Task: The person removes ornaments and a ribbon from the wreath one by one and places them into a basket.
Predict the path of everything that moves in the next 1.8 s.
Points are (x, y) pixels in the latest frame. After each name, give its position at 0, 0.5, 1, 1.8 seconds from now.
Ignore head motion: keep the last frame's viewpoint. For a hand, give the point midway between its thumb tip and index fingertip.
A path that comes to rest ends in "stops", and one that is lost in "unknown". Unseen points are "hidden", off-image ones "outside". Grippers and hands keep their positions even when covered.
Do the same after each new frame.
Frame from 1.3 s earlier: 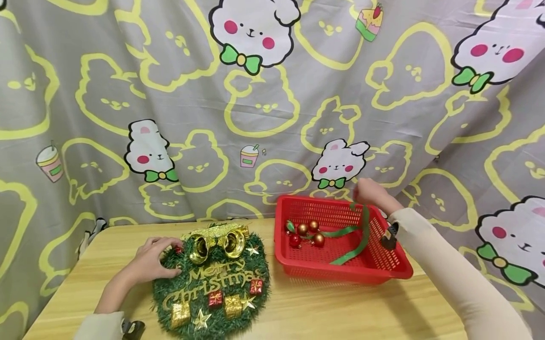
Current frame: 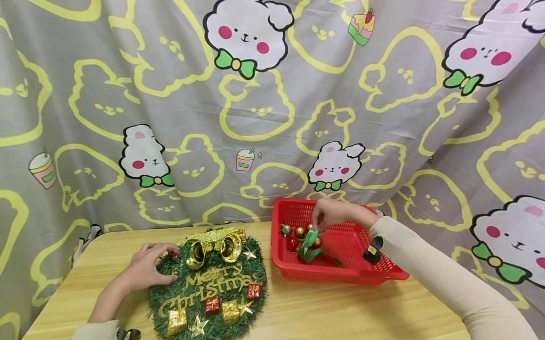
green satin ribbon: (310, 245) (334, 254) (331, 250) (327, 253)
right hand: (319, 232) (347, 236) (342, 231) (343, 236)

